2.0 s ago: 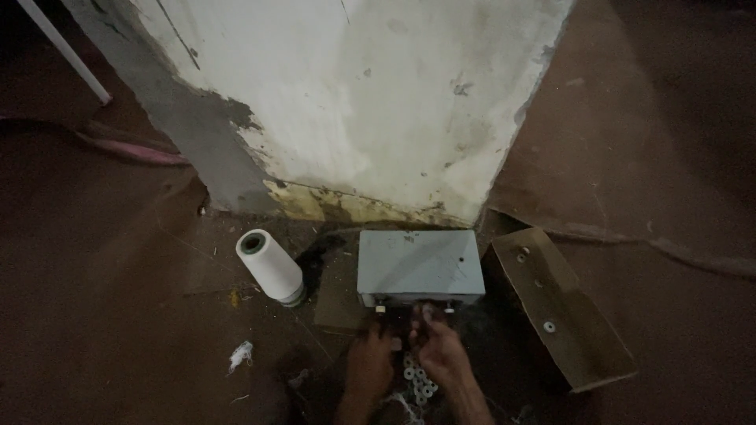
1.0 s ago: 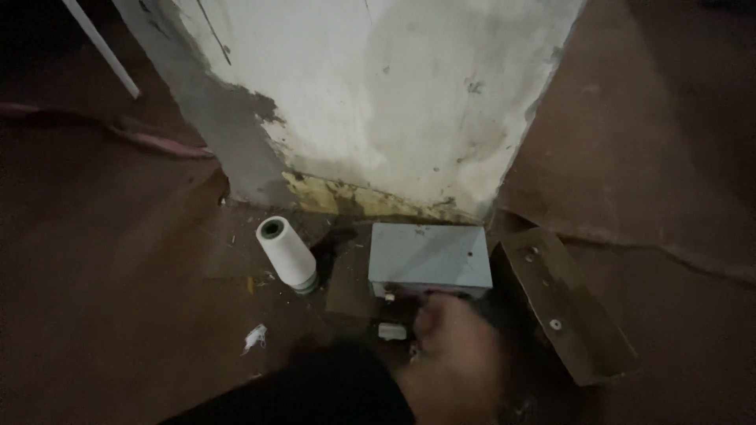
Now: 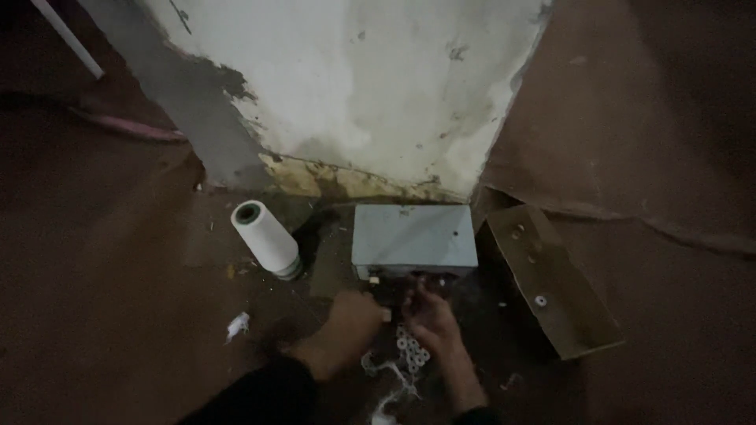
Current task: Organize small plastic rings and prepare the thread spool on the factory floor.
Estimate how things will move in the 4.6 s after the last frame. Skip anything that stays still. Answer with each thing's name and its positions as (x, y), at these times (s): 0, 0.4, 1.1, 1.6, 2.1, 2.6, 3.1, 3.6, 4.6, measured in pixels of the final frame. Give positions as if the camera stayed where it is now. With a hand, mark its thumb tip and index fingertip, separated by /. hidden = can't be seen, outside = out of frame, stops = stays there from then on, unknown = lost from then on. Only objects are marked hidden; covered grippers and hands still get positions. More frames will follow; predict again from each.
small white plastic ring (bobbin): hidden (477, 314) (477, 314) (477, 314) (477, 314) (474, 319) (461, 316) (458, 320) (455, 328)
left hand: (367, 333)/(368, 327) (378, 323)/(382, 311) (379, 325)/(383, 314) (421, 337)/(430, 319) (422, 335)/(417, 331) (421, 334)/(417, 327) (426, 313)/(431, 313) (434, 310)/(442, 311) (445, 304)/(441, 318)
right hand: (421, 287)/(420, 279) (416, 289)/(414, 282) (422, 298)/(417, 291) (436, 326)/(426, 317) (470, 325)/(470, 319) (465, 321)/(466, 318) (451, 322)/(448, 316) (440, 346)/(434, 343) (445, 326)/(444, 322)

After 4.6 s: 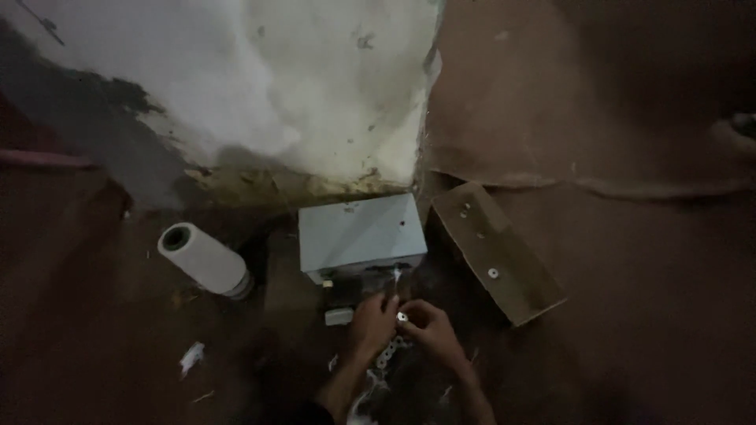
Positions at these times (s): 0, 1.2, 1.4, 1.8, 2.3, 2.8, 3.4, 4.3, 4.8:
small white plastic ring (bobbin): (402, 318) (397, 314) (391, 319) (389, 329) (397, 338) (405, 346) stops
left hand: (396, 294)/(395, 308) (392, 287)/(388, 312) (391, 291)/(391, 309) (381, 302)/(382, 316) (390, 317)/(389, 322) (388, 321)/(385, 325) (393, 279)/(392, 291) (432, 363)/(428, 359) (377, 289)/(381, 289)
right hand: (397, 316)/(397, 312) (395, 317)/(391, 308) (385, 326)/(384, 319) (384, 329)/(381, 329) (393, 343)/(380, 329) (411, 305)/(411, 303) (427, 278)/(434, 272) (399, 280)/(393, 274) (411, 308)/(403, 307)

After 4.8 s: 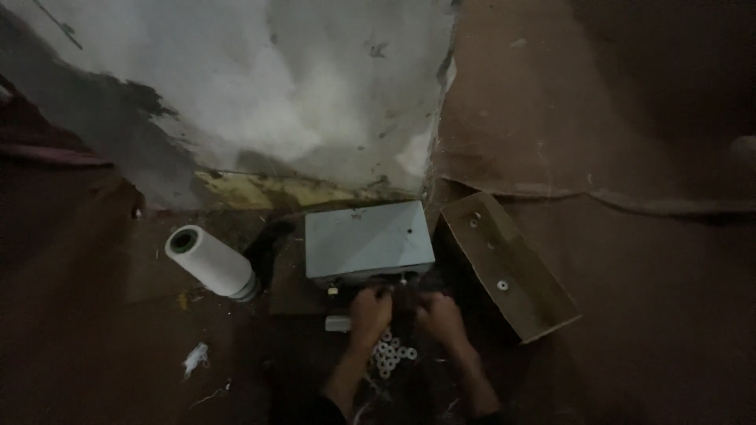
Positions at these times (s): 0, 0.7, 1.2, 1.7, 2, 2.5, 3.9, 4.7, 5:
left hand: (387, 292)/(391, 292) (432, 370)/(431, 372) (402, 290)/(397, 300) (406, 365)/(398, 372) (389, 301)/(388, 306) (400, 367)/(410, 362) (403, 323)/(408, 321) (396, 345)/(408, 350) (397, 342)/(396, 346)
right hand: (421, 313)/(413, 311) (407, 283)/(405, 281) (439, 338)/(425, 321) (406, 282)/(407, 282) (409, 313)/(408, 315) (408, 284)/(406, 285) (417, 308)/(413, 305) (417, 297)/(409, 296) (411, 321)/(411, 330)

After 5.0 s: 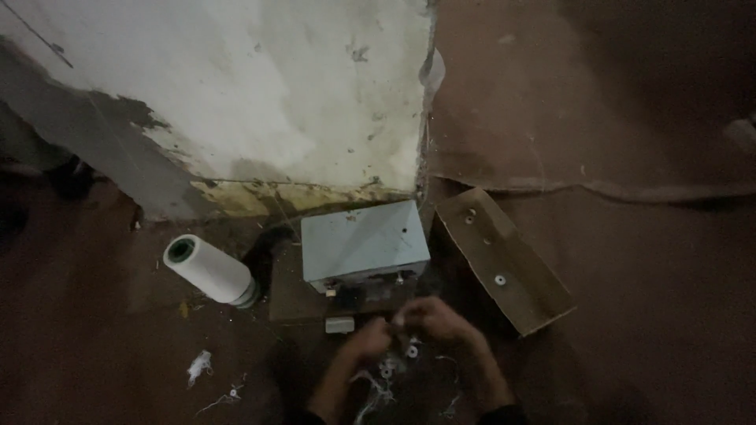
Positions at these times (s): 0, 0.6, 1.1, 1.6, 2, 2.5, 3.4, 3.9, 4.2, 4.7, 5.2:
left hand: (391, 341)/(391, 346) (392, 353)/(402, 362) (388, 338)/(397, 347) (390, 302)/(393, 310) (383, 351)/(387, 356) (396, 314)/(398, 308) (389, 294)/(394, 296) (400, 319)/(401, 319) (405, 351)/(397, 355) (391, 293)/(385, 296) (394, 303)/(399, 303)
right hand: (402, 320)/(402, 329) (405, 305)/(401, 307) (402, 291)/(396, 291) (409, 338)/(399, 341) (402, 288)/(399, 288) (408, 301)/(407, 297) (413, 308)/(405, 303) (409, 280)/(407, 275) (399, 273)/(402, 277) (403, 297)/(398, 290) (412, 277)/(410, 270)

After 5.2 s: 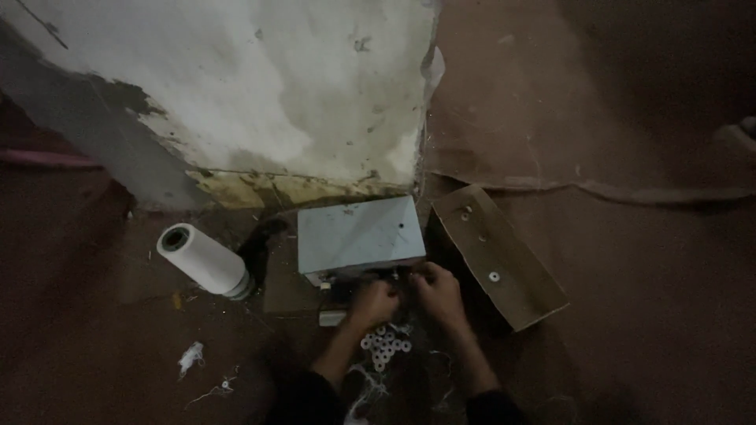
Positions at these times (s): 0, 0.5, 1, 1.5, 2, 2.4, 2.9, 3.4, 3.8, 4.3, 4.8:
left hand: (394, 303)/(399, 303) (386, 289)/(384, 295) (390, 342)/(388, 347) (393, 299)/(392, 303) (395, 351)/(394, 353) (390, 305)/(389, 312) (386, 332)/(391, 338) (386, 297)/(385, 301) (388, 292)/(394, 289) (400, 335)/(404, 341) (417, 395)/(420, 393)
right hand: (413, 277)/(411, 270) (399, 296)/(396, 288) (404, 281)/(403, 274) (395, 312)/(390, 312) (405, 286)/(399, 285) (409, 331)/(403, 331) (402, 287)/(397, 287) (393, 314)/(387, 308) (407, 281)/(402, 277) (402, 283)/(394, 281) (404, 282)/(401, 277)

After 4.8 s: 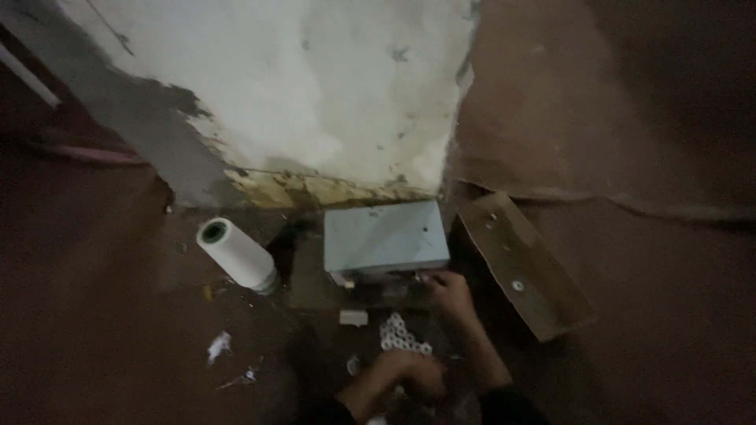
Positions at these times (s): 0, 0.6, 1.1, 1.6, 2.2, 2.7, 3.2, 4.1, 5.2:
left hand: (430, 393)/(433, 392) (410, 290)/(408, 297) (420, 363)/(416, 360) (406, 294)/(413, 292) (398, 293)/(404, 291) (403, 296)/(410, 273) (410, 316)/(418, 279) (412, 290)/(409, 250) (405, 279)/(410, 241)
right hand: (421, 279)/(418, 274) (400, 338)/(397, 323) (416, 283)/(418, 278) (415, 325)/(415, 326) (424, 310)/(424, 309) (415, 293)/(418, 292) (402, 305)/(410, 289) (422, 286)/(419, 285) (428, 275)/(431, 290)

